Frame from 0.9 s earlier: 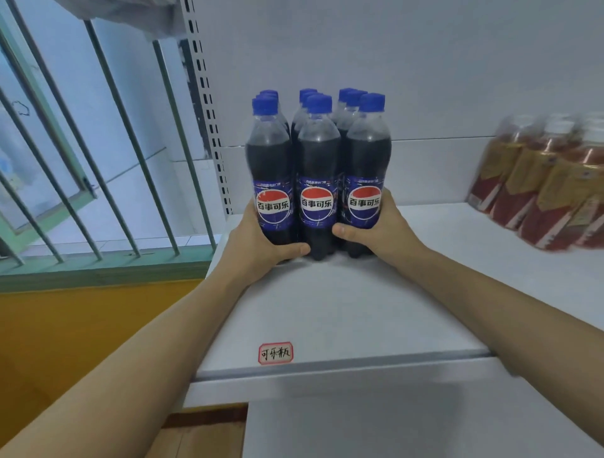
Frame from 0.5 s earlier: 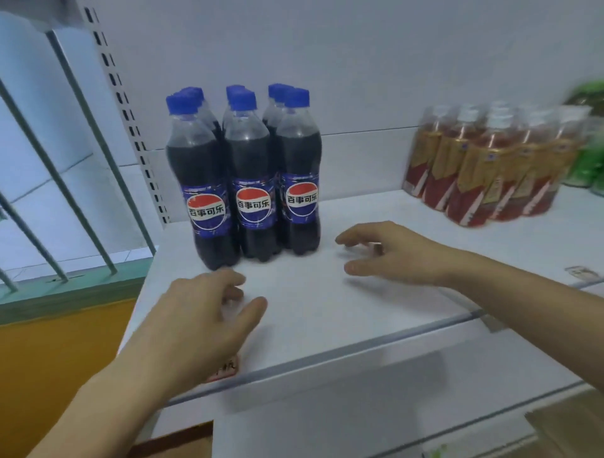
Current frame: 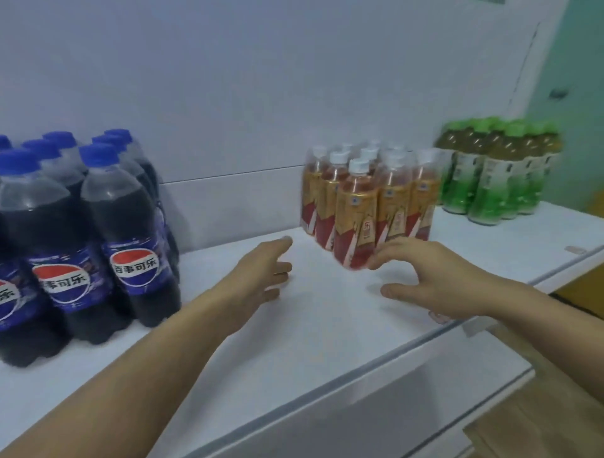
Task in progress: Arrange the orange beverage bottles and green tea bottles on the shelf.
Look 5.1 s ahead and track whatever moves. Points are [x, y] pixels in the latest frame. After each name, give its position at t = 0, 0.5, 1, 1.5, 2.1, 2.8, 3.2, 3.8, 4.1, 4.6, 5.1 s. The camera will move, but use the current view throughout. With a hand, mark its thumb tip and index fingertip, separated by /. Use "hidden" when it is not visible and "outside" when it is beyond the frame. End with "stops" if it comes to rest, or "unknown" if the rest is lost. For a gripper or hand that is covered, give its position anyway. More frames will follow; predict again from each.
left hand: [289, 240]/[287, 245] [334, 184]/[308, 195] [316, 189]/[344, 189] [312, 198]/[351, 192] [326, 182]/[347, 185] [394, 248]/[355, 213] [397, 250]/[359, 221] [385, 258]/[353, 223] [392, 254]/[352, 214] [399, 282]/[358, 264] [478, 193]/[472, 203]
right hand: [375, 288]/[366, 266] [447, 168]/[427, 166] [400, 174]/[383, 188] [398, 177]/[388, 186] [429, 157]/[389, 170] [404, 235]/[403, 195] [413, 235]/[407, 190] [413, 235]/[406, 192] [412, 234]/[410, 187] [436, 247]/[427, 212] [570, 178]/[572, 175]

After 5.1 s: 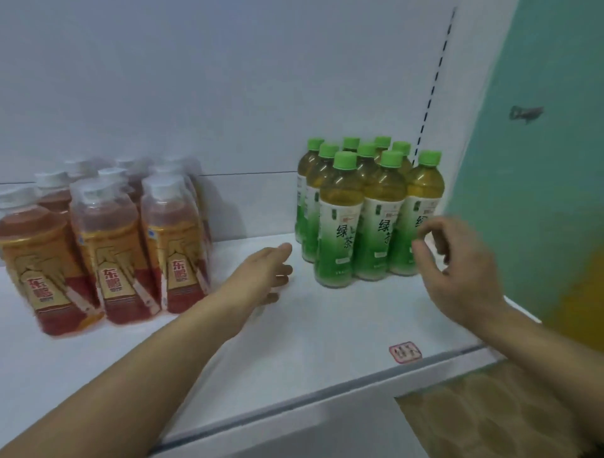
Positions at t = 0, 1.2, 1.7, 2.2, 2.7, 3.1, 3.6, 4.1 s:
bunch of green tea bottles: [368, 212] [351, 217] [353, 215] [354, 213] [361, 210] [354, 210] stops
left hand: [286, 245]/[293, 255] [302, 209]/[338, 217] [303, 203]/[343, 207] [306, 203]/[346, 207] [363, 247]/[330, 214] [374, 260]/[339, 229] [368, 271]/[318, 218] [364, 284]/[322, 230]
right hand: [417, 240]/[418, 236] [393, 203]/[392, 218] [400, 198]/[394, 213] [404, 194]/[388, 209] [441, 190]/[406, 197] [382, 248]/[396, 211] [382, 259]/[399, 214] [387, 265]/[398, 216]

